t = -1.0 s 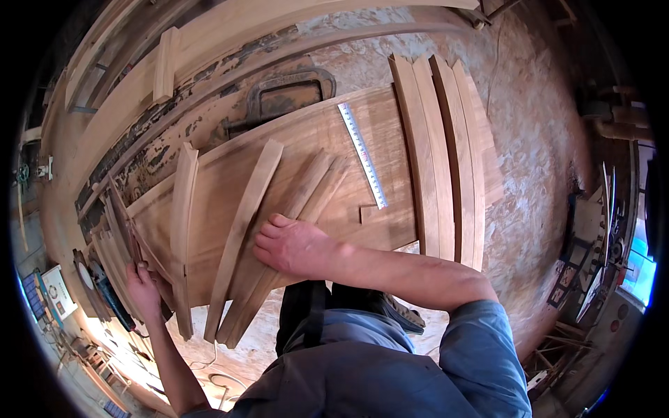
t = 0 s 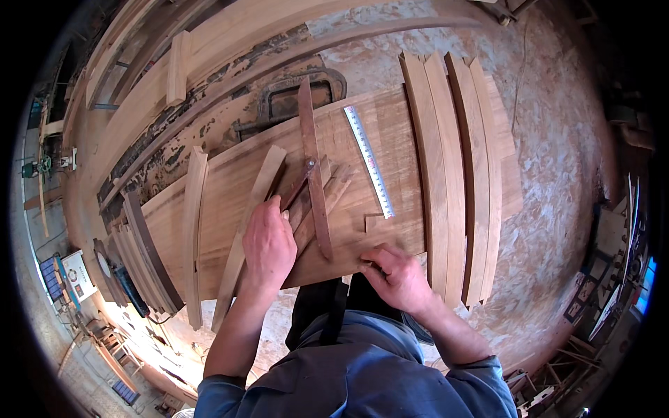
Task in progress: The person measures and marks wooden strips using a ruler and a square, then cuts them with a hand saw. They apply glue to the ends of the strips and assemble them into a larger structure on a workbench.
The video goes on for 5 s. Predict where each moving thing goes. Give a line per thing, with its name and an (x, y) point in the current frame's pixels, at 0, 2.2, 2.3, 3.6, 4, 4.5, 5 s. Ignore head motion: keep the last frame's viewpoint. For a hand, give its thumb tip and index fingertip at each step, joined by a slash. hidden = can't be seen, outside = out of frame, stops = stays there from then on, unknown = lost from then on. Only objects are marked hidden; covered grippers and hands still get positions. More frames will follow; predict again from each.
wooden sliding bevel gauge: (310, 167) (319, 160) (319, 160) (181, 256) (135, 224) (378, 308) (501, 316)
left hand: (283, 215)/(277, 197) (292, 211)/(286, 188) (292, 210)/(287, 188) (175, 286)/(169, 277) (151, 260)/(151, 247) (407, 342)/(395, 340) (497, 316)/(492, 320)
right hand: (365, 269)/(367, 260) (358, 232)/(358, 219) (360, 231)/(360, 219) (360, 278)/(365, 279) (371, 342)/(373, 332) (421, 374)/(426, 367) (435, 390)/(432, 386)

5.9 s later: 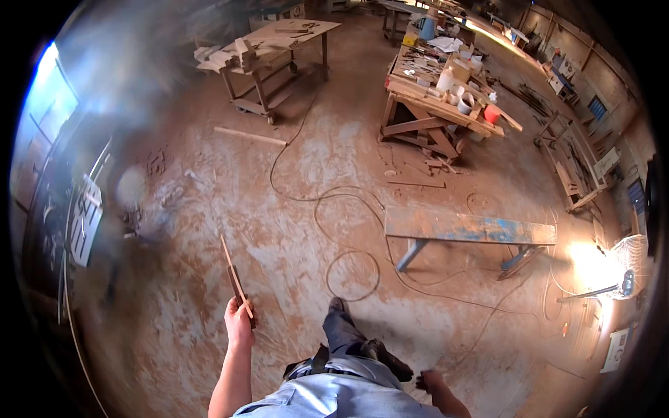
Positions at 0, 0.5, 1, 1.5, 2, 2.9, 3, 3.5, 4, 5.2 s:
wooden sliding bevel gauge: (235, 278) (179, 155) (238, 61) (233, 43) (257, 40) (314, 54) (319, 62) (317, 112) (386, 162) outside
yellow triangle square: hidden (302, 27) (302, 27) (302, 27) (302, 27) hidden hidden hidden (198, 151) hidden
black pen: hidden hidden (307, 28) (307, 28) (307, 28) hidden hidden hidden (196, 146) outside
left hand: (240, 303)/(238, 303) (200, 155)/(195, 155) (250, 67)/(248, 64) (251, 43)/(248, 43) (271, 41)/(268, 42) (321, 58)/(323, 58) (325, 66)/(327, 66) (317, 105)/(316, 108) (367, 160)/(370, 165) outside
right hand: (418, 370)/(416, 370) (378, 184)/(378, 184) (365, 101)/(365, 102) (320, 32)/(320, 31) (312, 33)/(310, 33) (303, 31)/(302, 31) (299, 25)/(298, 24) (242, 29)/(239, 30) (191, 159)/(192, 160) outside

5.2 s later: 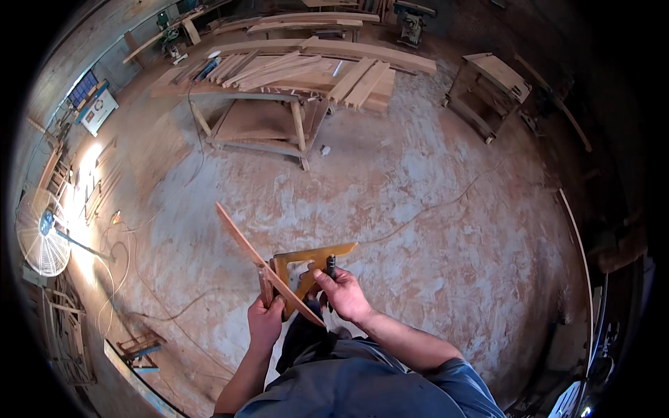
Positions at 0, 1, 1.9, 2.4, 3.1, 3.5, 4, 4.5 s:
wooden sliding bevel gauge: (266, 268) (296, 75) (318, 69) (286, 74) (291, 64) stops
yellow triangle square: (305, 269) (360, 75) (354, 57) (352, 54) (324, 44) (318, 63) stops
black pen: (331, 270) (369, 74) (352, 63) (346, 61) (322, 36) (333, 37) (345, 45) (339, 46)
left hand: (279, 295)/(280, 295) (287, 75)/(286, 73) (304, 64)/(305, 62) (278, 68)/(278, 68) (305, 65)/(309, 57) (303, 64)/(306, 63) (308, 68)/(310, 64) (310, 72)/(311, 64)
right hand: (316, 269)/(308, 276) (365, 81)/(365, 87) (354, 78)/(358, 78) (347, 76)/(355, 73) (311, 54)/(316, 57) (339, 54)/(330, 59) (347, 60)/(348, 61) (335, 61)/(337, 63)

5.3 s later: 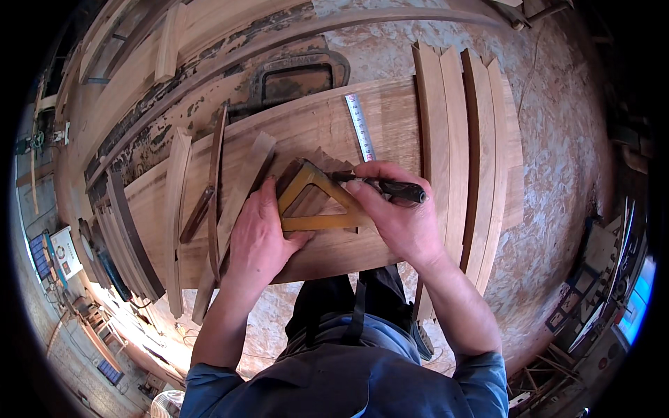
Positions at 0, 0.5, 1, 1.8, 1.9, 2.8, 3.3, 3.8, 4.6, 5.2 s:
wooden sliding bevel gauge: (212, 191) (212, 191) (212, 191) (212, 191) (212, 191) (215, 187) (241, 176) (278, 195) (324, 181) (337, 185)
yellow triangle square: (318, 202) (318, 202) (318, 202) (318, 202) (321, 202) (475, 178) (483, 194) stops
black pen: (378, 185) (378, 184) (382, 187) (396, 206) (411, 210) (512, 205) (487, 250) (362, 156) (382, 182) (428, 248)
wooden strip with notched end: (310, 205) (310, 205) (310, 205) (310, 205) (310, 205) (310, 205) (310, 205) (296, 224) (309, 243) (329, 242)
left hand: (302, 234)/(270, 178) (303, 235)/(270, 179) (300, 234)/(270, 179) (300, 231)/(269, 177) (299, 231)/(267, 177) (192, 226)/(187, 212) (232, 232)/(224, 227) (272, 250)/(261, 243) (298, 239)/(288, 217) (310, 250)/(294, 207)
right hand: (352, 190)/(358, 175) (352, 188)/(356, 175) (355, 192)/(361, 178) (378, 207)/(379, 192) (380, 207)/(380, 188) (506, 195)/(512, 185) (471, 231)/(475, 216) (359, 184)/(350, 150) (370, 194)/(370, 172) (399, 254)/(408, 239)

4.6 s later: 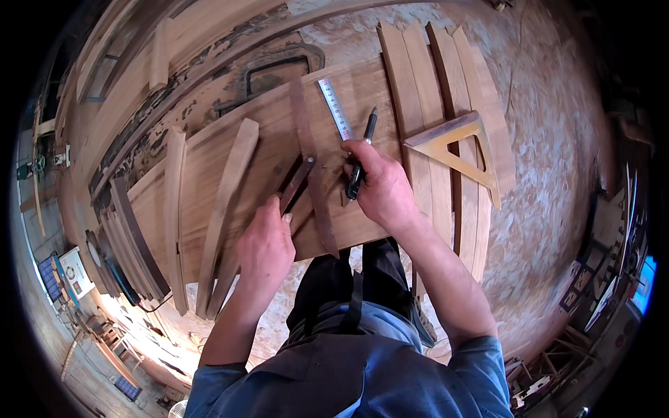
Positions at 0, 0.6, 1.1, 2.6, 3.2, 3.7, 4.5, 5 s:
wooden sliding bevel gauge: (310, 163) (324, 165) (328, 163) (330, 160) (332, 161) (332, 160) (286, 167) (144, 187)
black pen: (362, 154) (411, 210) (404, 244) (383, 202) (372, 200) (374, 197) (415, 225) (390, 197)
wooden strip with notched end: (297, 219) (310, 210) stops
left hand: (287, 218)/(276, 197) (300, 228)/(280, 185) (304, 228)/(284, 183) (303, 227)/(287, 184) (302, 226)/(289, 185) (303, 227)/(290, 185) (276, 229)/(244, 196) (151, 225)/(146, 219)
right hand: (352, 167)/(348, 146) (383, 220)/(389, 202) (386, 249)/(396, 222) (363, 199)/(372, 183) (352, 194)/(360, 179) (354, 192)/(361, 178) (394, 222)/(400, 208) (377, 222)/(389, 225)

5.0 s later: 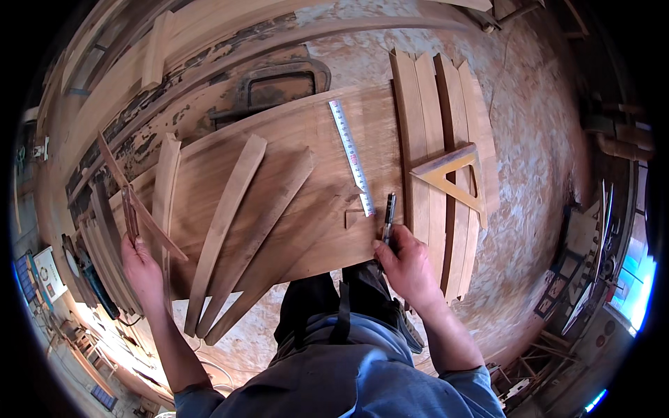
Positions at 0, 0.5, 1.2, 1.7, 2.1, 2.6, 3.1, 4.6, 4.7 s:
wooden sliding bevel gauge: (130, 196) (145, 199) (138, 219) (139, 222) (139, 222) (139, 222) (139, 222) hidden hidden
wooden strip with notched end: (278, 266) (278, 266) (278, 266) (301, 276) (341, 328) (315, 417) outside outside outside
left hand: (137, 239)/(131, 231) (136, 233)/(134, 223) (124, 246)/(121, 235) (282, 277)/(269, 250) (288, 305)/(280, 292) (301, 361)/(281, 356) (284, 414)/(257, 408) outside outside
right hand: (377, 243)/(386, 245) (380, 240)/(400, 208) (359, 270)/(371, 253) (375, 284)/(384, 266) (389, 294)/(392, 273) (355, 349)/(348, 322) (324, 389)/(308, 375) (354, 409)/(341, 403) (355, 409)/(341, 403)

